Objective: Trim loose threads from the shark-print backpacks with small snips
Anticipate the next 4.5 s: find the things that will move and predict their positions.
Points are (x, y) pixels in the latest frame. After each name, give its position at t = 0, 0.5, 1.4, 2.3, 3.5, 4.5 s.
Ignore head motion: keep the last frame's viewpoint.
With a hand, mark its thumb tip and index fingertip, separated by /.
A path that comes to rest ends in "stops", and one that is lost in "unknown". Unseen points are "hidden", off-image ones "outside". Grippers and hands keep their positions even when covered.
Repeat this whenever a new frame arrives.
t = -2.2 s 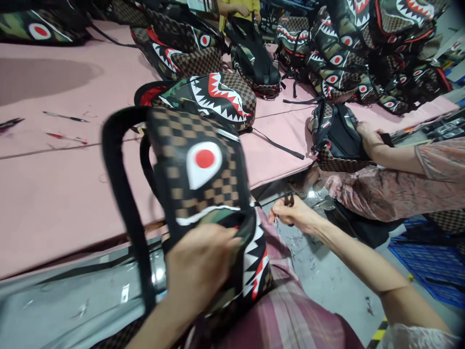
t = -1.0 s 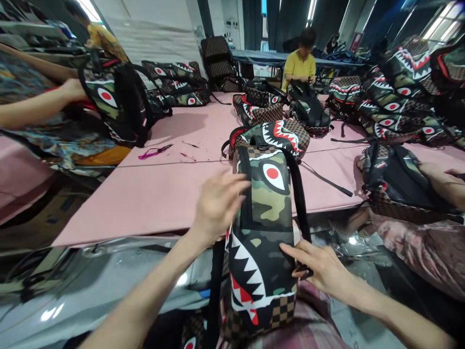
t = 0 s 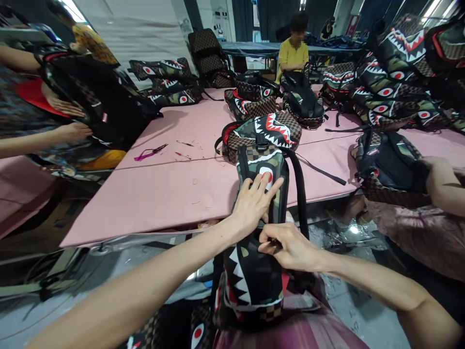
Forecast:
shark-print camo and checkered backpack: (260, 233) (260, 222) (257, 215) (272, 211) (270, 212) (269, 217)
small dark thread snips: (272, 244) (283, 254) (304, 271) (293, 265) (285, 266) (274, 255)
left hand: (265, 208)/(281, 178) (257, 248)/(258, 270) (264, 268)/(259, 275) (282, 266)/(289, 272) (280, 267)/(287, 278) (279, 266)/(287, 280)
right hand: (269, 248)/(268, 251) (262, 270)/(261, 274) (298, 259)/(285, 250) (297, 272)/(298, 269) (293, 266)/(297, 269) (282, 262)/(275, 257)

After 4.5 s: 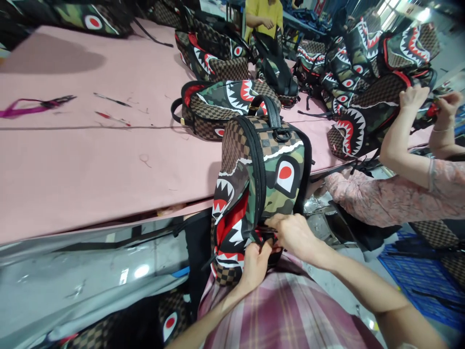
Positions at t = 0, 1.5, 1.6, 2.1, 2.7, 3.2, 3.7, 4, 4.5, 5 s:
shark-print camo and checkered backpack: (258, 194) (308, 186) (298, 156) (274, 126) (264, 129) (269, 139) (284, 119) (277, 120) (254, 114) (289, 137)
small dark thread snips: (267, 230) (328, 238) (313, 218) (345, 106) (322, 83) (327, 47) (330, 81) (334, 66) hidden hidden
left hand: (272, 238)/(280, 248) (306, 180)/(284, 209) (291, 184)/(279, 208) (255, 170)/(250, 187) (253, 167)/(249, 184) (267, 185)/(265, 201) (242, 35)/outside (293, 117)/(311, 96) (117, 104)/outside unknown
right hand: (276, 234)/(268, 231) (307, 228)/(308, 210) (303, 212)/(297, 199) (330, 103)/(326, 87) (322, 78)/(318, 78) (324, 44)/(323, 45) (328, 75)/(322, 82) (332, 70)/(327, 74) (310, 136)/(318, 98) (314, 162)/(327, 139)

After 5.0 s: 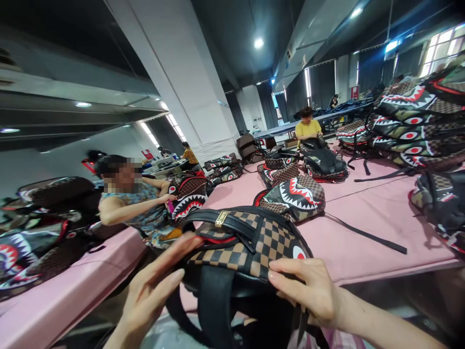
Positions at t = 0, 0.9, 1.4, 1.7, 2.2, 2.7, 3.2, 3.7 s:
shark-print camo and checkered backpack: (243, 276) (255, 283) (233, 286) (242, 278) (245, 271) (237, 274) (242, 267) (259, 265)
small dark thread snips: hidden (324, 235) (266, 235) (262, 210) (258, 184) (242, 184) (245, 185) hidden
right hand: (286, 289)/(272, 275) (297, 231)/(291, 235) (237, 225)/(230, 237) (241, 189)/(250, 193) (249, 195)/(252, 204) (242, 205)/(238, 209) (240, 203)/(231, 203) (242, 200)/(248, 205)

